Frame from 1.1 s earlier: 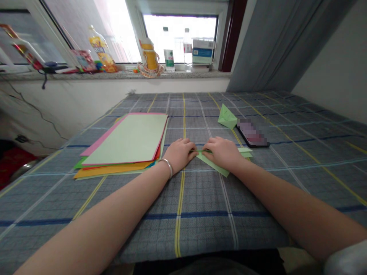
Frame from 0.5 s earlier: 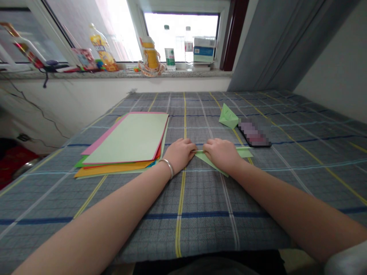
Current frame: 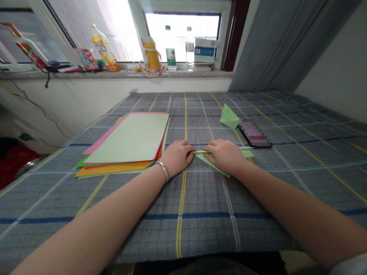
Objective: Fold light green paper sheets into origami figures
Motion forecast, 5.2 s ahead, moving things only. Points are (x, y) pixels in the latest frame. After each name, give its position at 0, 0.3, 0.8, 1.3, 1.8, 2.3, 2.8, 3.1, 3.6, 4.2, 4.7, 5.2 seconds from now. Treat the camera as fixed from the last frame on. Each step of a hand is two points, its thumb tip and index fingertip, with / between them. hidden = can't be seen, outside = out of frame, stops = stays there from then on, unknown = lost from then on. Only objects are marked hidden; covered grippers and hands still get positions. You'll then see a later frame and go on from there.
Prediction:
light green folded paper: (212, 161) (215, 162) (207, 157) (205, 152) (207, 139) (203, 139) (200, 137) (190, 136) (181, 143) stops
left hand: (193, 154)/(196, 152) (196, 156)/(200, 151) (190, 160)/(196, 159) (202, 156)/(198, 156) (194, 152)/(196, 137) (190, 152)/(196, 152) (195, 154)/(197, 154) (203, 156)/(202, 156) (209, 164)/(206, 166) (205, 161)/(202, 162) (204, 161)/(204, 157) (203, 161)/(207, 157)
right hand: (205, 155)/(206, 152) (208, 156)/(205, 150) (207, 166)/(210, 157) (209, 151)/(209, 154) (210, 153)/(210, 153) (210, 154)/(207, 148) (209, 155)/(203, 149) (212, 157)/(200, 154) (220, 160)/(209, 161) (206, 162)/(210, 161) stops

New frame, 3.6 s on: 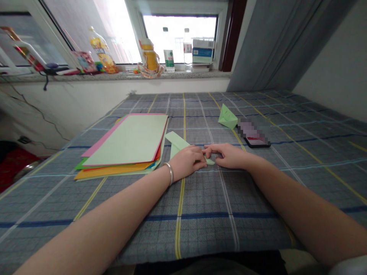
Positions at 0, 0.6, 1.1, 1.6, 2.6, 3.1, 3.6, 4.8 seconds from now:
left hand: (207, 164)/(204, 166) (203, 161)/(200, 162) (202, 161)/(202, 157) (201, 161)/(205, 158) (200, 165)/(207, 165) (196, 165)/(201, 165) (193, 164)/(199, 166) (196, 163)/(198, 167)
right hand: (218, 160)/(208, 161) (205, 163)/(209, 161) (205, 162)/(210, 161) (207, 163)/(211, 160) (209, 163)/(209, 154) (214, 163)/(211, 154) (217, 163)/(212, 155) (217, 161)/(210, 154)

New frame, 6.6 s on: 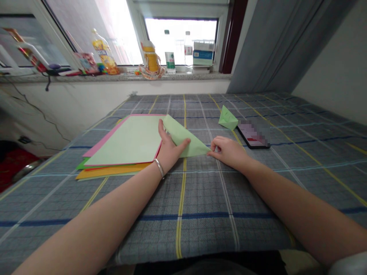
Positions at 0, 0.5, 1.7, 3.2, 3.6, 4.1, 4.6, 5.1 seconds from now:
light green folded paper: (185, 139) (195, 158) (189, 145) (191, 154) stops
left hand: (190, 139)/(167, 120) (200, 158)/(211, 149) (198, 159)/(208, 151) (201, 167)/(203, 152) (202, 166)/(204, 149) (201, 164)/(204, 150) (196, 158)/(203, 148) (197, 158)/(203, 149)
right hand: (209, 154)/(214, 152) (214, 144)/(214, 144) (210, 151)/(202, 145) (205, 157)/(199, 153) (210, 162)/(204, 160) (204, 162)/(206, 161) (203, 159)/(205, 159) (204, 158)/(207, 158)

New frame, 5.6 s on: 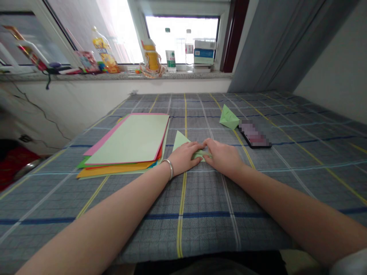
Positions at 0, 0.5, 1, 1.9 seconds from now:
light green folded paper: (194, 153) (192, 152) (184, 144) (183, 142)

